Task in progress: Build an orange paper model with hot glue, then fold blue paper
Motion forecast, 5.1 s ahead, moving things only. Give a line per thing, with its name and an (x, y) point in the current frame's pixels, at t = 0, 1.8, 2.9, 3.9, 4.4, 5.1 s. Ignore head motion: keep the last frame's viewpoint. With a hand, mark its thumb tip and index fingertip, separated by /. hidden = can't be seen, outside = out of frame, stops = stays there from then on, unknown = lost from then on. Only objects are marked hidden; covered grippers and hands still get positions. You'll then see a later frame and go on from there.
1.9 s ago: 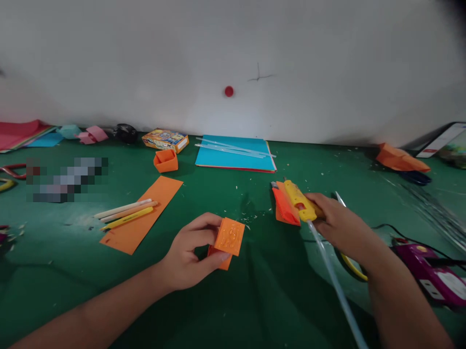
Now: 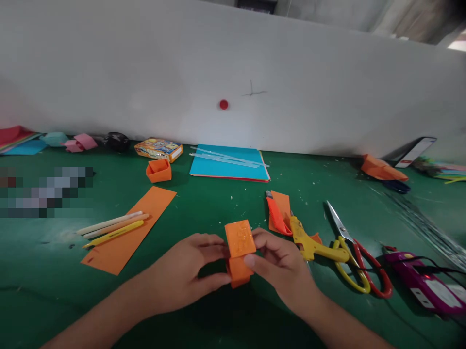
small orange paper box with folded tab: (240, 254) (291, 243) (252, 234) (230, 253) (236, 256) (248, 261)
open orange paper box: (159, 171) (166, 166) (230, 228) (224, 235) (236, 225) (242, 218)
left hand: (226, 277)/(238, 258) (174, 172)/(161, 166) (226, 245)/(231, 212) (225, 251)/(233, 222) (234, 227)/(231, 205) (232, 247)/(238, 200)
right hand: (243, 256)/(244, 257) (297, 230)/(293, 230) (274, 247)/(266, 248) (241, 248)/(239, 252) (253, 241)/(258, 258) (273, 234)/(241, 227)

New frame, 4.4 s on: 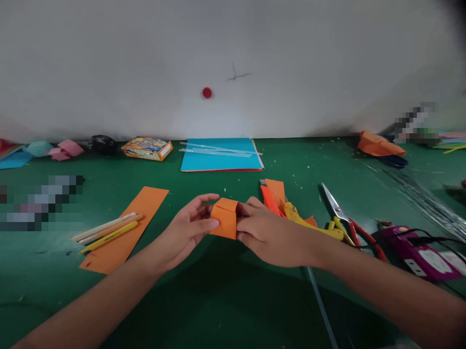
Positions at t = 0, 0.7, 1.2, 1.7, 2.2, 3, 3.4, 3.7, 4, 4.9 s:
small orange paper box with folded tab: (227, 249) (236, 253) (225, 267) (224, 246) (223, 255) (235, 248) (235, 251) (235, 255) (236, 252) (248, 246)
open orange paper box: (225, 218) (228, 211) (215, 216) (217, 216) (219, 218) (227, 212) (225, 219) (227, 217) (231, 203) (231, 204)
left hand: (222, 221)/(220, 199) (223, 240)/(224, 194) (218, 221)/(218, 199) (218, 212)/(220, 203) unknown
right hand: (243, 232)/(249, 249) (257, 225)/(225, 221) (243, 224)/(219, 215) (232, 211)/(231, 193) (227, 212)/(220, 208) (229, 204)/(225, 201) (231, 205)/(220, 189) (241, 210)/(220, 182) (237, 196)/(235, 182) (229, 200)/(226, 181)

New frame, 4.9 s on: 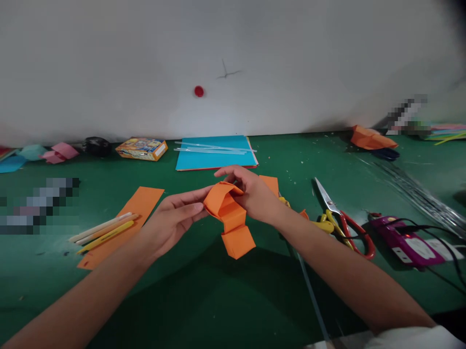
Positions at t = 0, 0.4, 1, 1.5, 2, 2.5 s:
small orange paper box with folded tab: (238, 240) (226, 257) (231, 227) (234, 220) (227, 224) (229, 238)
open orange paper box: (222, 201) (215, 219) (199, 217) (204, 234) (210, 233) (220, 241)
left hand: (208, 205)/(215, 189) (214, 235)/(217, 201) (199, 229)/(203, 199) (200, 236)/(215, 205) (208, 235)/(218, 203) (220, 253)/(228, 216)
right hand: (220, 198)/(217, 179) (220, 224)/(209, 184) (230, 243)/(235, 208) (239, 226)/(227, 208) (225, 237)/(228, 218) (238, 241)/(219, 225)

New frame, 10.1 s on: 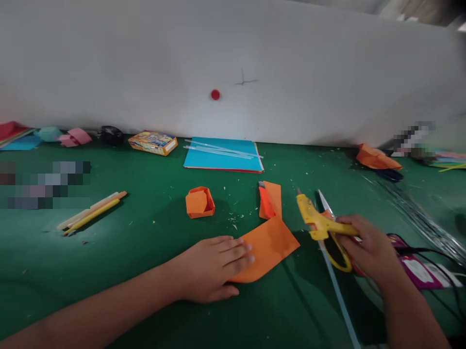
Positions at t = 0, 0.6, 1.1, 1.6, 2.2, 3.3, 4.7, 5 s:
yellow hot glue gun: (318, 222) (332, 207) (312, 215) (301, 215) (298, 215) (300, 215) (292, 197) (298, 206)
long orange paper strip: (258, 252) (253, 256) (253, 255) (252, 256) (254, 260) (240, 257) (233, 259) (224, 252)
left hand: (239, 294)/(254, 260) (229, 304)/(249, 260) (229, 301)/(247, 259) (230, 301)/(247, 260) (228, 302)/(236, 264) (211, 256)/(235, 257) (204, 254)/(223, 252) (206, 256)/(227, 254)
right hand: (337, 232)/(334, 228) (349, 221)/(347, 214) (334, 221)/(330, 217) (323, 225)/(317, 216) (206, 239)/(221, 240) (310, 219)/(301, 206) (292, 216)/(281, 210) (279, 216)/(268, 217)

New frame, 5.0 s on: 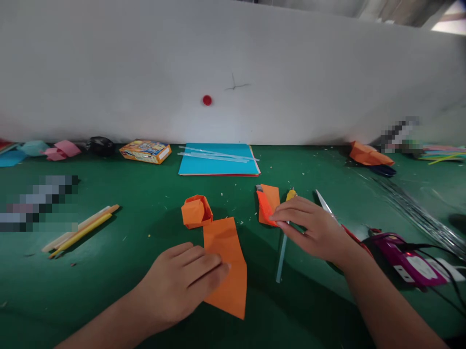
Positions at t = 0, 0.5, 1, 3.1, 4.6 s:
long orange paper strip: (226, 266) (226, 260) (248, 275) (233, 244) (232, 239)
left hand: (206, 272)/(229, 268) (224, 283)/(241, 265) (220, 309)/(244, 308) unknown
right hand: (281, 223)/(269, 224) (254, 284)/(236, 255) (238, 230)/(227, 222) (248, 264)/(254, 268) (248, 253)/(231, 236)

